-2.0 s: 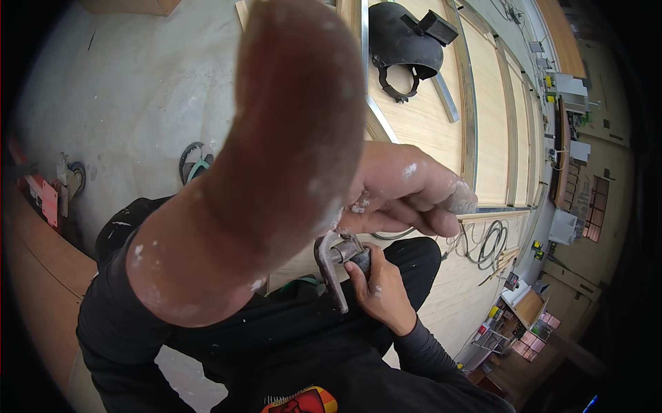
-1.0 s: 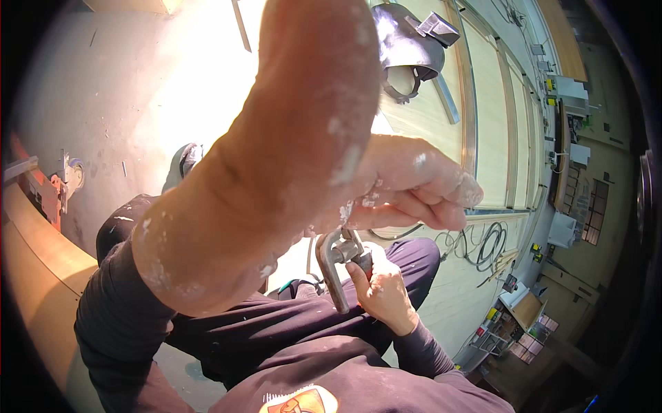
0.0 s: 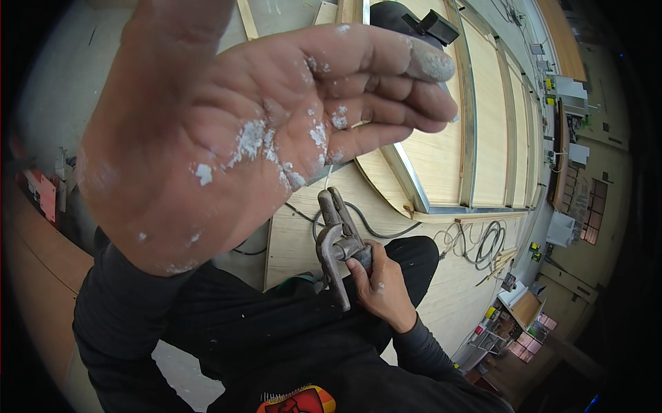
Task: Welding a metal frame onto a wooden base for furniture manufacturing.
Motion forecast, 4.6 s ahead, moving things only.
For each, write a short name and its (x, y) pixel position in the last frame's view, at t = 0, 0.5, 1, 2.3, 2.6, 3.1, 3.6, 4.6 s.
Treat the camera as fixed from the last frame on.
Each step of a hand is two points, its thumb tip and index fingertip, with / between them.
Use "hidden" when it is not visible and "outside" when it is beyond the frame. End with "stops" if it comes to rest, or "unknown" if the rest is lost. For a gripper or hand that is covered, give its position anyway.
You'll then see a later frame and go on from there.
welding electrode holder: (341, 244) (344, 247) (342, 251) (342, 244) (343, 247) (408, 256) (337, 246) (341, 246)
right hand: (351, 261)/(364, 246) (353, 260)/(365, 242) (352, 262)/(361, 242) (353, 258)/(363, 244) (353, 258)/(363, 243) (396, 253)/(378, 245) (348, 264)/(359, 246) (350, 257)/(363, 244)

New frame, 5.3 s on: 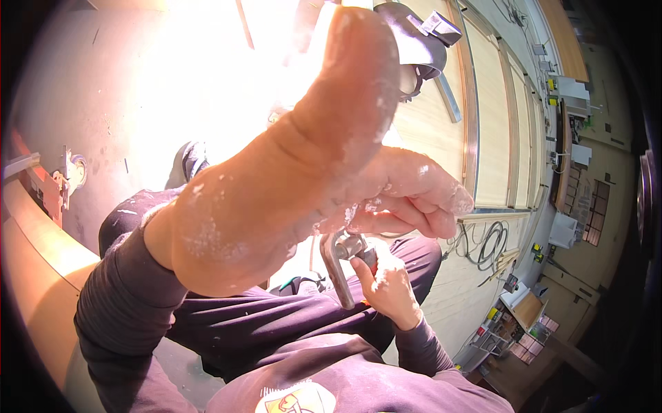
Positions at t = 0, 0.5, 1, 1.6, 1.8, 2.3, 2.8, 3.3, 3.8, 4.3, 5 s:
left hand: (222, 40)/(463, 189) outside/(437, 68) outside/(440, 95) (260, 15)/(461, 190) (419, 85)/(460, 218) (307, 54)/(465, 217) outside/(444, 81) outside/(445, 88) (208, 18)/(466, 158) (199, 7)/(487, 189) outside/(436, 75)

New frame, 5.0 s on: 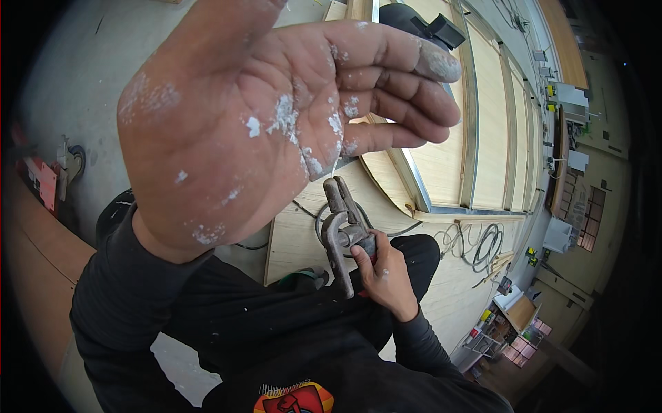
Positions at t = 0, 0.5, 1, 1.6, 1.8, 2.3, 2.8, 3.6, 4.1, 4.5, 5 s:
welding electrode holder: (346, 230) (347, 230) (346, 234) (339, 236) (337, 236) (336, 232) (304, 203) (414, 259) (469, 298) (475, 298) (473, 291)
left hand: outside/(452, 70) outside/(459, 80) (480, 149)/(462, 184) outside/(449, 91) outside/(454, 58) outside/(423, 30) outside (233, 184)/(227, 190) (311, 153)/(303, 156) (377, 146)/(345, 151) (371, 156)/(361, 159)
right hand: (355, 247)/(367, 235) (355, 246)/(367, 236) (357, 246)/(367, 233) (350, 253)/(360, 236) (350, 253)/(358, 238) (344, 251)/(359, 231) (312, 220)/(333, 204) (405, 284)/(433, 267) (469, 293)/(456, 295) (477, 294)/(460, 298) (479, 291)/(457, 289)

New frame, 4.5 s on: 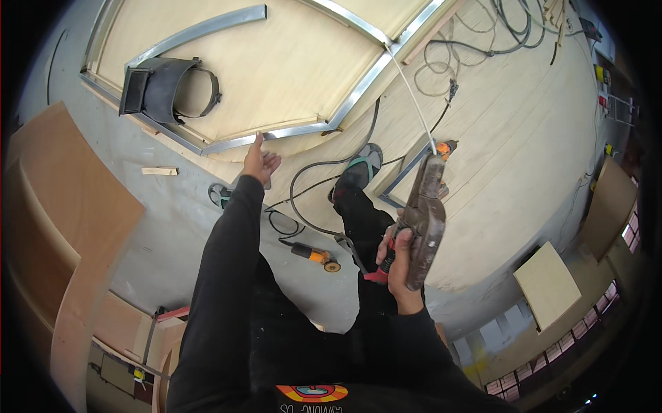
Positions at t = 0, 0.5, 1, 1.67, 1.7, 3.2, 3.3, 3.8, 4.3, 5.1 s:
welding electrode holder: (422, 219) (419, 209) (410, 207) (410, 212) (410, 212) (341, 248) (342, 248) (317, 263) (312, 242) (337, 267)
black welding helmet: (161, 90) (161, 90) (161, 90) (161, 90) (161, 90) (152, 99) (142, 112) (144, 221) (152, 236) (210, 222)
left hand: (258, 133)/(262, 145) (275, 125)/(276, 131) (273, 127)/(275, 132) (281, 124)/(284, 129) (282, 125)/(284, 130) (144, 116)/(129, 118) (140, 142)/(132, 143) (146, 245)/(143, 244) (154, 249)/(150, 250) (193, 251)/(189, 239)
right hand: (404, 227)/(387, 238) (405, 223)/(393, 216) (395, 220)/(382, 219) (397, 220)/(381, 228) (396, 221)/(380, 230) (317, 247)/(328, 245) (319, 245)/(328, 248) (294, 257)/(306, 260) (302, 253)/(308, 249) (327, 276)/(335, 274)

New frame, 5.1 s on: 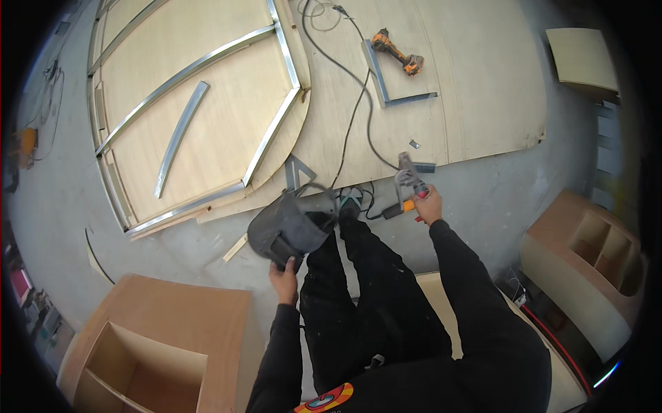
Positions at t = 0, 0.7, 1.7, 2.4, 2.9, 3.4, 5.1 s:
welding electrode holder: (411, 180) (411, 139) (389, 136) stops
black welding helmet: (288, 227) (336, 155) (340, 155) (350, 152) (344, 152) (352, 153) (367, 161)
short metal tube: (178, 136) (178, 136) (178, 136) (178, 144) (184, 119) (233, 110) (327, 149)
left hand: (289, 259)/(282, 255) (352, 168)/(339, 167) (269, 219)/(258, 216) (191, 161)/(172, 154) (176, 161)/(165, 156) (213, 161)/(201, 155) (317, 240)/(305, 235)
right hand: (412, 196)/(418, 190) (414, 148)/(421, 140) (381, 162)/(386, 158) (380, 163)/(394, 159) (375, 171)/(383, 160) (379, 175)/(384, 157) (431, 146)/(439, 138)

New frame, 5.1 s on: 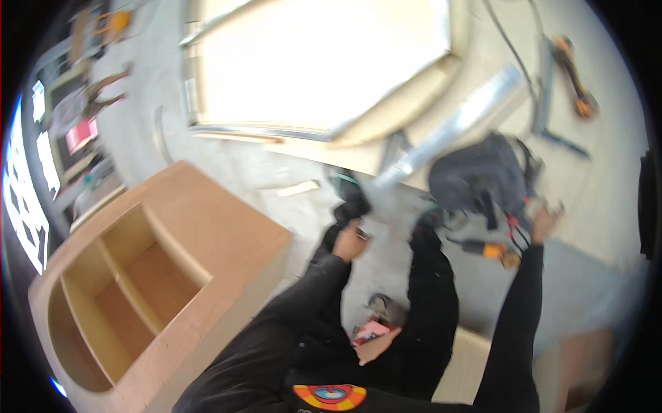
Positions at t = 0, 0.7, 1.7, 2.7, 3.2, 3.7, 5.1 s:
left hand: (376, 236)/(367, 222) (274, 255)/(276, 251) (250, 225)/(247, 226) (197, 41)/(174, 46) unknown
right hand: (550, 204)/(562, 201) (446, 254)/(477, 232) (478, 305)/(515, 292) unknown

